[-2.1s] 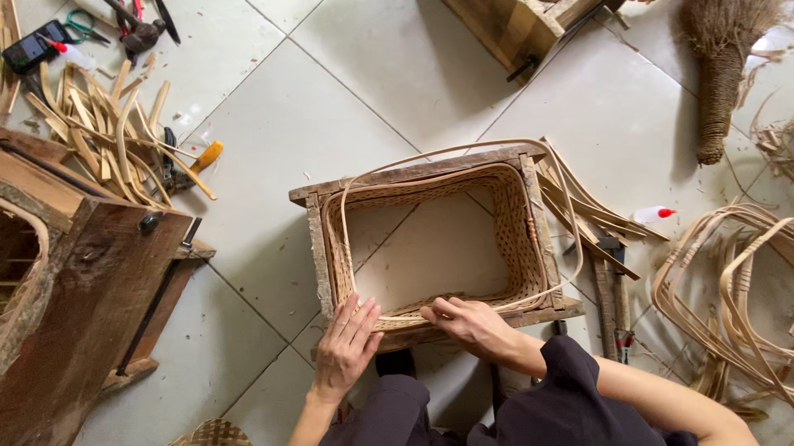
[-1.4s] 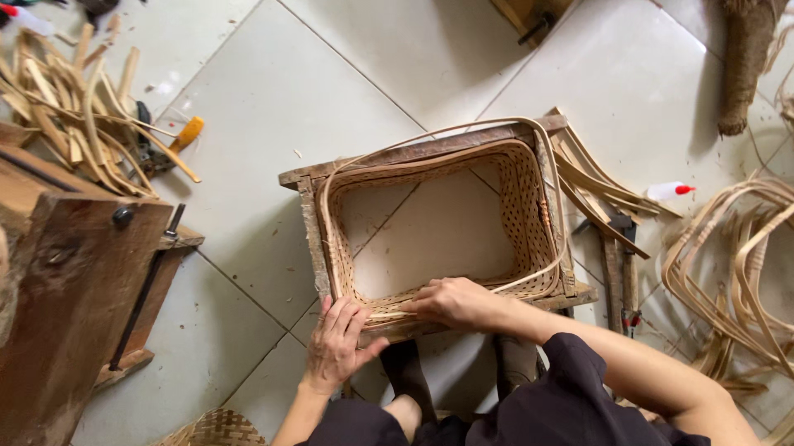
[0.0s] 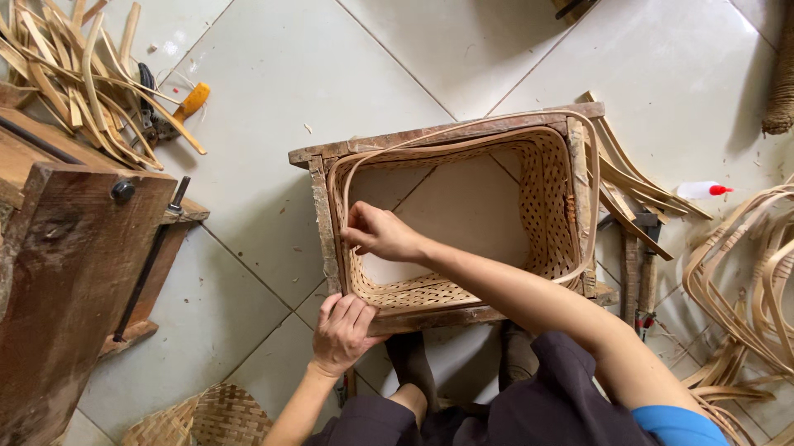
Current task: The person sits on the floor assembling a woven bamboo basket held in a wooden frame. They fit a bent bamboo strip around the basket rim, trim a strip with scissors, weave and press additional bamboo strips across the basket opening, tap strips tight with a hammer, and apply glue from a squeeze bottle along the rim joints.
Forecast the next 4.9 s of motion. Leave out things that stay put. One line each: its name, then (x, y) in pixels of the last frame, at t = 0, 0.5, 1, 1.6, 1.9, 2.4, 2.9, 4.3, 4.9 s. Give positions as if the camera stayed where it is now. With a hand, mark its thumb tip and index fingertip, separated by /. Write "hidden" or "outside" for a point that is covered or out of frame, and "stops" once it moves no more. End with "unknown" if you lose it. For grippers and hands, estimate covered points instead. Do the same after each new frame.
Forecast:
wooden frame with woven basket: (452, 223) (452, 223) (452, 223) (452, 223) (452, 223) (452, 223) (427, 244) (428, 216) (427, 218)
bent bamboo rim hoop: (457, 125) (450, 125) (429, 94) (435, 114) (436, 116) (440, 127) (434, 140) (432, 118) (431, 124)
left hand: (392, 330)/(372, 307) (386, 332)/(370, 305) (386, 328)/(368, 304) (386, 330)/(368, 305) (385, 331)/(367, 308) (387, 332)/(366, 310) (372, 321)/(365, 316) (389, 320)/(364, 294) (388, 319)/(363, 294)
right hand: (342, 230)/(352, 230) (559, 162)/(577, 138) (549, 151)/(553, 155) (552, 179)/(564, 181) (543, 307)/(545, 253) (561, 308)/(549, 282) (552, 309)/(546, 288) (316, 224)/(324, 188) (422, 115)/(424, 111)

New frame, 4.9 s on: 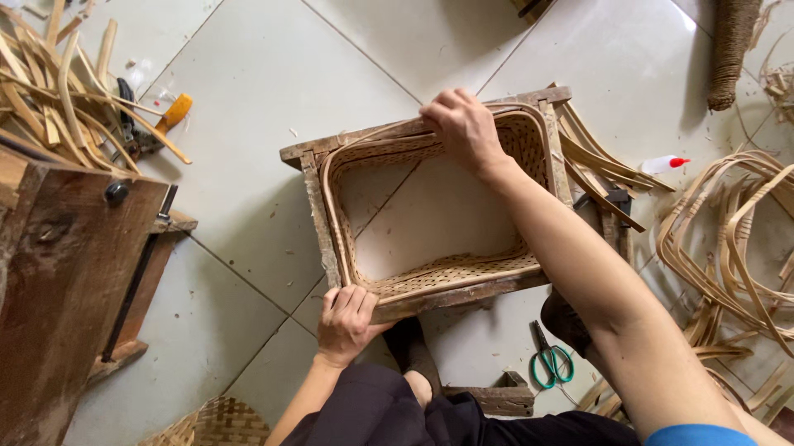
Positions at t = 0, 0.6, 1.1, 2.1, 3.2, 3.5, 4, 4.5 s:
bent bamboo rim hoop: (428, 120) (431, 157) (428, 163) (432, 145) (435, 159) (434, 156) (434, 151) (421, 159)
left hand: (399, 320)/(372, 297) (332, 221)/(311, 222) (335, 214)/(305, 217) (440, 141)/(447, 138) (450, 160)/(444, 160) (452, 159)/(445, 157) (450, 157)/(444, 152) (445, 161)/(440, 129)
right hand: (418, 112)/(420, 108) (441, 150)/(435, 148) (441, 157)/(433, 154) (557, 188)/(561, 168) (548, 168)/(562, 161) (546, 161)/(561, 156) (608, 244)/(579, 222) (505, 293)/(511, 274)

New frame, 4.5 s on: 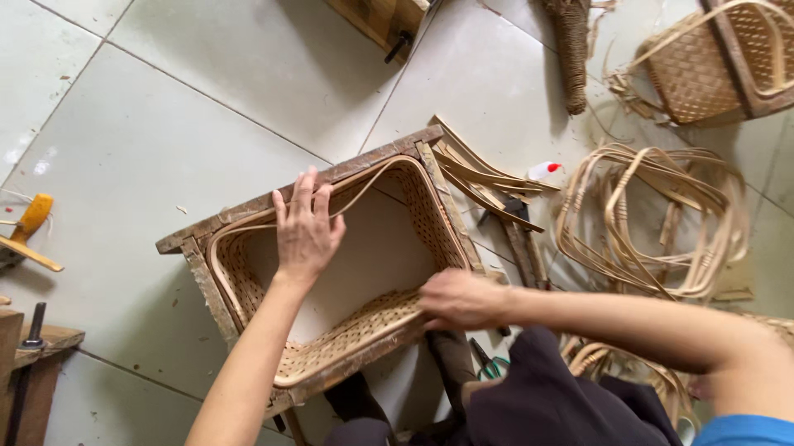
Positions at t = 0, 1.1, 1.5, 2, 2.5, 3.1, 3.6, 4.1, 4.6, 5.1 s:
bent bamboo rim hoop: (316, 217) (324, 203) (324, 200) (323, 209) (321, 208) (322, 206) (320, 207) (318, 211) (320, 213) (324, 203)
left hand: (342, 213)/(328, 184) (366, 188)/(327, 164) (365, 188)/(328, 164) (266, 362)/(259, 365) (296, 343)/(302, 320) (355, 202)/(313, 178) (354, 201)/(313, 182) (363, 265)/(352, 234) (388, 328)/(391, 313) (403, 338)/(383, 309)
right hand: (428, 330)/(431, 307) (349, 331)/(361, 318) (353, 337)/(363, 321) (349, 340)/(344, 334) (352, 342)/(348, 335) (339, 355)/(340, 345) (334, 354)/(330, 346) (433, 315)/(431, 297) (460, 288)/(471, 276) (339, 295)/(328, 282)

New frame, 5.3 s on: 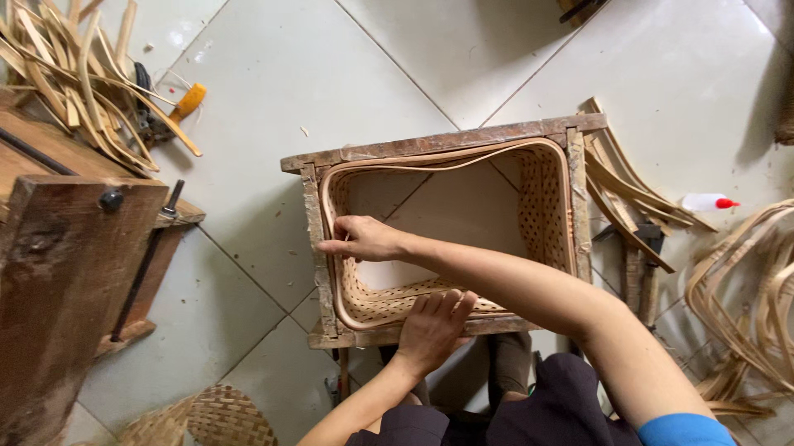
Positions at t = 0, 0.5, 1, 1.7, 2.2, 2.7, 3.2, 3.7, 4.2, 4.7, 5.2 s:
wooden frame with woven basket: (447, 233) (447, 233) (447, 233) (447, 233) (447, 233) (447, 233) (447, 233) (447, 233) (447, 233) (420, 211) (425, 229)
bent bamboo rim hoop: (440, 168) (441, 167) (441, 167) (436, 174) (441, 172) (437, 174) (436, 177) (464, 184) stops
short curved bamboo strip: hidden hidden hidden (624, 231) (624, 231) (624, 231) (624, 231) (624, 231) (604, 221) (616, 242) (625, 248)
left hand: (470, 337)/(469, 295) (473, 335)/(472, 295) (471, 338)/(470, 297) (460, 317)/(463, 295) (475, 332)/(462, 300) (471, 343)/(466, 308) (457, 325)/(459, 294) (402, 314)/(418, 264) (459, 322)/(471, 264) (456, 296)/(475, 253) (463, 329)/(474, 279)
right hand: (323, 246)/(337, 245) (326, 247)/(343, 247) (324, 245)/(337, 246) (410, 237)/(415, 245) (328, 246)/(332, 248) (327, 254)/(344, 265) (372, 246)/(369, 250) (712, 241)/(710, 239) (650, 265)/(657, 258) (667, 291)/(676, 278) (541, 363)/(566, 351)

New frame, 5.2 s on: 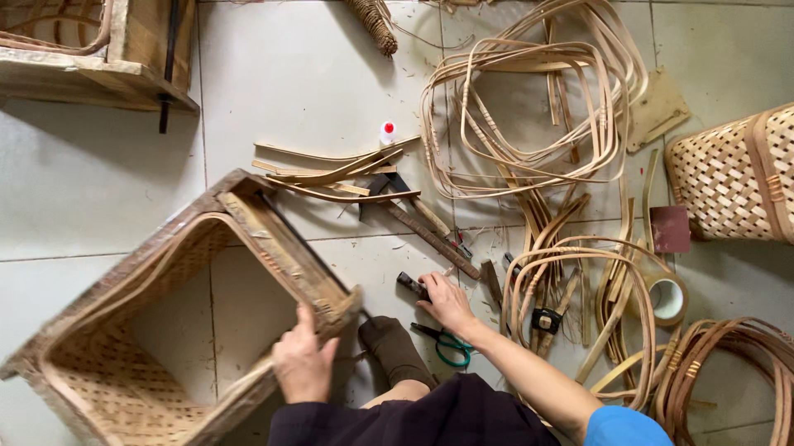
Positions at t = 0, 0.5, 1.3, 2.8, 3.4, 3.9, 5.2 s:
wooden frame with woven basket: (186, 328) (212, 326) stops
wooden-handled knife: (426, 213) (426, 213) (449, 224) (372, 246) (401, 305) (399, 292) (401, 246)
left hand: (336, 343)/(300, 306) (283, 275)/(278, 264) (290, 216)/(276, 216) (289, 207)/(269, 203) (321, 242)/(282, 214) (321, 249)/(284, 215) (319, 354)/(320, 351)
right hand: (415, 303)/(418, 278) (439, 313)/(428, 300) (435, 215)/(435, 194) (326, 235)/(328, 241) (354, 275)/(357, 263) (352, 271)/(358, 274) (396, 187)/(395, 178)

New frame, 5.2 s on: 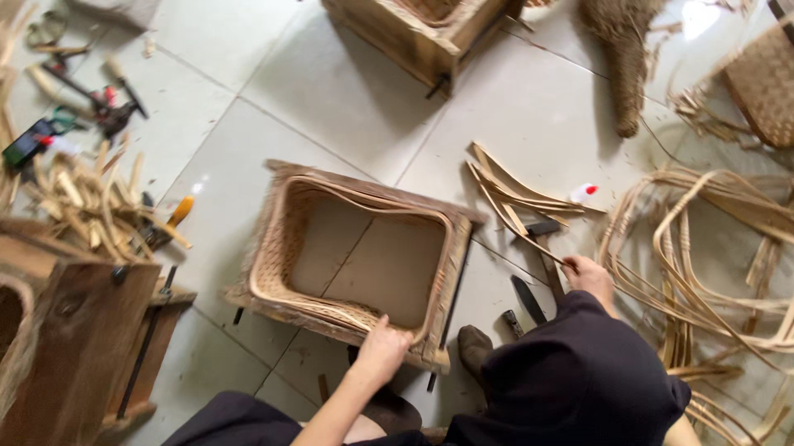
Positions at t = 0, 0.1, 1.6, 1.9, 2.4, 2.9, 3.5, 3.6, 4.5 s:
wooden frame with woven basket: (357, 263) (367, 272) (345, 284) stops
short curved bamboo strip: (512, 228) (516, 228) (382, 285) (385, 281) (386, 249) (387, 247) (386, 249) (385, 249) (378, 253)
left hand: (402, 343)/(404, 342) (408, 359)/(408, 358) (285, 241)/(300, 242) (313, 249)/(331, 244) (441, 271)/(436, 256) (446, 274)/(437, 253) (445, 274)/(434, 251) (445, 274)/(437, 251) (426, 272)/(416, 256)
right hand: (559, 259)/(561, 252) (564, 259)/(568, 250) (285, 225)/(305, 233) (278, 205)/(273, 193) (299, 192)/(322, 194) (302, 195)/(324, 195) (307, 196)/(324, 197) (308, 194)/(325, 195) (329, 223)/(326, 216)

